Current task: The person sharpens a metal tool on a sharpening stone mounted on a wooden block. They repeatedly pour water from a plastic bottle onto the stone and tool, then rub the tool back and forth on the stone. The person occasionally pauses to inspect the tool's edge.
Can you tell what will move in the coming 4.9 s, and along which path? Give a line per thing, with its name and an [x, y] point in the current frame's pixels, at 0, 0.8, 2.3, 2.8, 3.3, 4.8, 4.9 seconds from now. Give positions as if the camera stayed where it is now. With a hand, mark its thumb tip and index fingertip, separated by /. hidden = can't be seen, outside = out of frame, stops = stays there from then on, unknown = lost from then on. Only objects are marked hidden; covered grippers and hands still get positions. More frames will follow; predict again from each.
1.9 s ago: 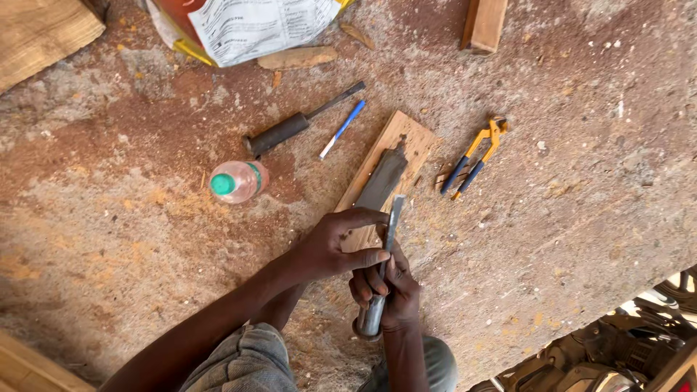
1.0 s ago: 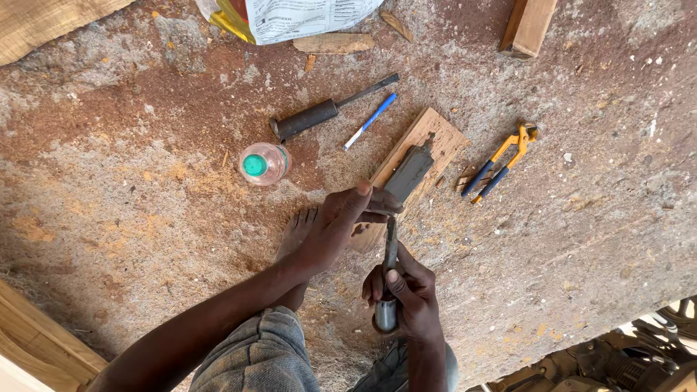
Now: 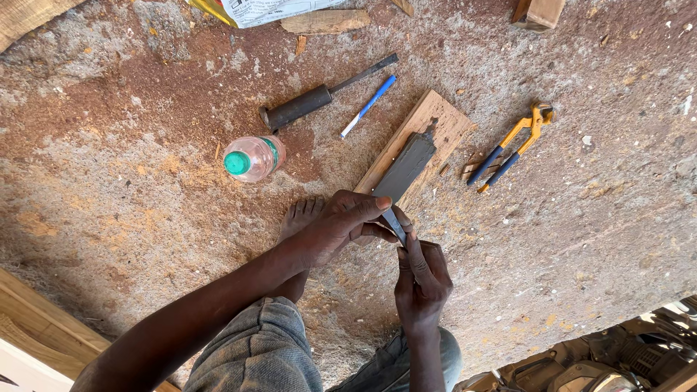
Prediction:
metal chisel with round steel handle: [401, 237] [396, 242] [397, 194] hidden hidden [397, 215] [397, 212]
plastic bottle with green cap: [255, 158] [255, 158] [255, 158] [255, 158] [255, 158] [319, 131] [331, 155]
left hand: [379, 202]/[400, 219] [373, 210]/[390, 225] [395, 186]/[401, 177] [390, 181]/[395, 177] [402, 180]/[405, 172] [310, 168]/[298, 120] [317, 189]/[309, 139]

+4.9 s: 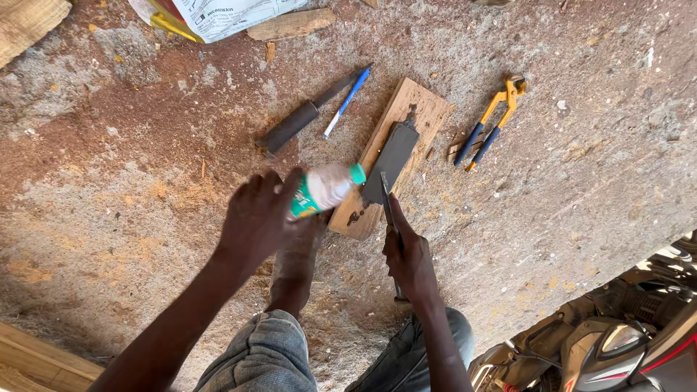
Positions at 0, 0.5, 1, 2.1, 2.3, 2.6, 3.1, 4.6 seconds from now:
metal chisel with round steel handle: [393, 234] [390, 198] [391, 195] [388, 195] [387, 192] [388, 193] [388, 189] [430, 204]
plastic bottle with green cap: [314, 194] [341, 242] [342, 248] [340, 242] [340, 244] [342, 250] [339, 254] [174, 187]
left hand: [306, 223]/[290, 174] [355, 252]/[329, 212] [362, 238]/[340, 234] [354, 223]/[347, 232] [356, 229]/[345, 243] [361, 229]/[342, 232] [363, 230]/[340, 216] [230, 210]/[185, 192]
right hand: [391, 230]/[396, 196] [392, 235]/[396, 196] [392, 238]/[396, 196] [386, 238]/[393, 197] [386, 238]/[393, 198] [386, 237]/[393, 195] [374, 229]/[394, 195] [427, 213]/[423, 199]

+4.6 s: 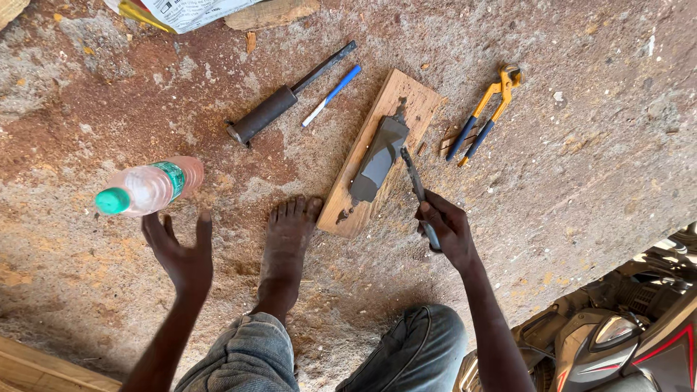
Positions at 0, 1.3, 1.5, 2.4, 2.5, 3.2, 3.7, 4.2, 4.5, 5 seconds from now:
metal chisel with round steel handle: [421, 199] [443, 196] [457, 182] hidden hidden hidden hidden hidden hidden hidden
left hand: [214, 209]/[166, 190] [464, 205]/[481, 123] [474, 191]/[491, 107] [452, 218]/[489, 150] [459, 206]/[495, 137] [436, 234]/[475, 169] [443, 229]/[480, 165] [447, 233]/[481, 167] [454, 219]/[490, 148] [454, 220]/[490, 148]
right hand: [419, 209]/[415, 194] [434, 202]/[430, 200] [439, 190]/[433, 188] [406, 205]/[399, 197] [407, 199]/[400, 189] [392, 222]/[387, 214] [398, 212]/[392, 213] [395, 220]/[390, 219] [400, 209]/[395, 205] [394, 211]/[386, 207]

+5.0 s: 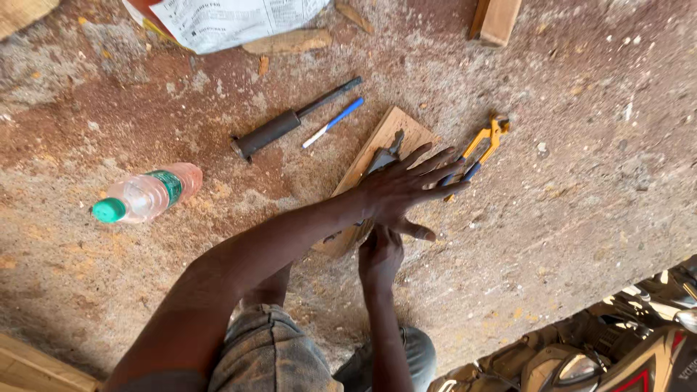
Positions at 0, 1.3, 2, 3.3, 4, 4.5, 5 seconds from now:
metal chisel with round steel handle: hidden hidden [417, 243] [432, 223] [404, 261] [428, 200] [339, 284]
left hand: [427, 256]/[464, 195] [452, 230]/[474, 159] [437, 237]/[456, 166] [438, 238]/[459, 163] [428, 260]/[459, 191] [426, 206]/[432, 134] [345, 259]/[348, 235]
right hand: [375, 238]/[369, 234] [419, 221]/[417, 214] [411, 242]/[406, 233] [408, 235]/[405, 226] [400, 248]/[394, 243] [422, 205]/[435, 171] [338, 292]/[325, 264]

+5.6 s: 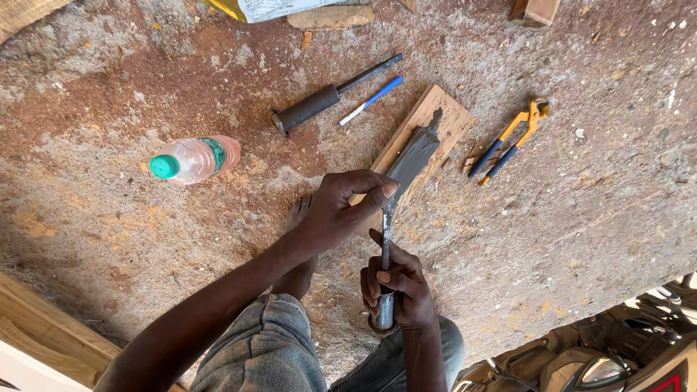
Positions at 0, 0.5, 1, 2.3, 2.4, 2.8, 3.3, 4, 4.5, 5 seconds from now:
metal chisel with round steel handle: [386, 265] [392, 269] [384, 253] [413, 264] [412, 265] [417, 189] [417, 184] [426, 191] [439, 207] [409, 260]
plastic bottle with green cap: [198, 159] [198, 159] [198, 159] [198, 159] [198, 159] [195, 156] [200, 155] [207, 156] [328, 190] [348, 239]
left hand: [385, 194]/[393, 192] [386, 227]/[401, 208] [392, 234]/[396, 221] [263, 198]/[239, 171] [234, 193]/[178, 170] [238, 175]/[155, 136] [244, 159]/[163, 118] [247, 156]/[209, 126] [329, 217]/[321, 159] [387, 228]/[366, 218]
right hand: [383, 275]/[371, 230] [401, 268]/[370, 241] [395, 248]/[369, 265] [424, 257]/[400, 284] [423, 256]/[399, 281] [391, 181]/[404, 188] [395, 172]/[415, 167] [408, 182]/[415, 177] [421, 196]/[425, 188] [401, 265]/[414, 237]

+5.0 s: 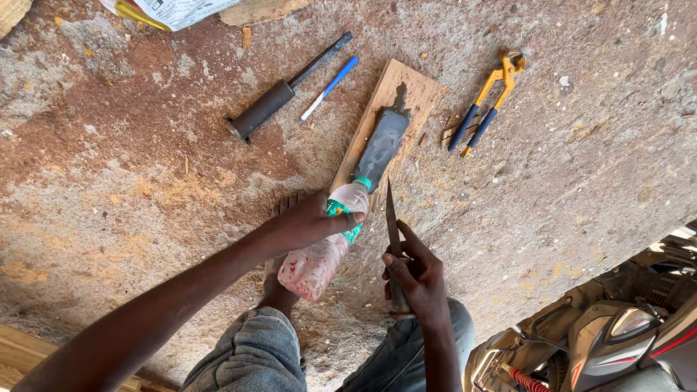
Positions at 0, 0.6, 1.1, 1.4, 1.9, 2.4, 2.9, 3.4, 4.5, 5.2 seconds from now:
metal chisel with round steel handle: [395, 249] [389, 225] [385, 222] [381, 220] [373, 231] [372, 221] [378, 221] [367, 235] [367, 225] [359, 213]
plastic bottle with green cap: [328, 238] [333, 238] [331, 240] [332, 240] [327, 239] [325, 228] [338, 232] [303, 260] [315, 247] [144, 170]
left hand: [362, 222]/[345, 213] [359, 214]/[356, 225] [356, 218]/[353, 234] [359, 216]/[357, 234] [354, 213]/[352, 228] [353, 195]/[357, 212] [359, 204]/[359, 220] [338, 218]/[338, 235] [341, 215]/[341, 232] [181, 176]/[128, 146]
right hand: [386, 257]/[398, 224] [381, 254]/[394, 214] [376, 249]/[389, 208] [373, 247]/[386, 208] [370, 253]/[377, 213] [364, 250]/[377, 210] [373, 247]/[380, 211] [362, 258]/[370, 216] [361, 255]/[372, 213] [356, 228]/[367, 199]

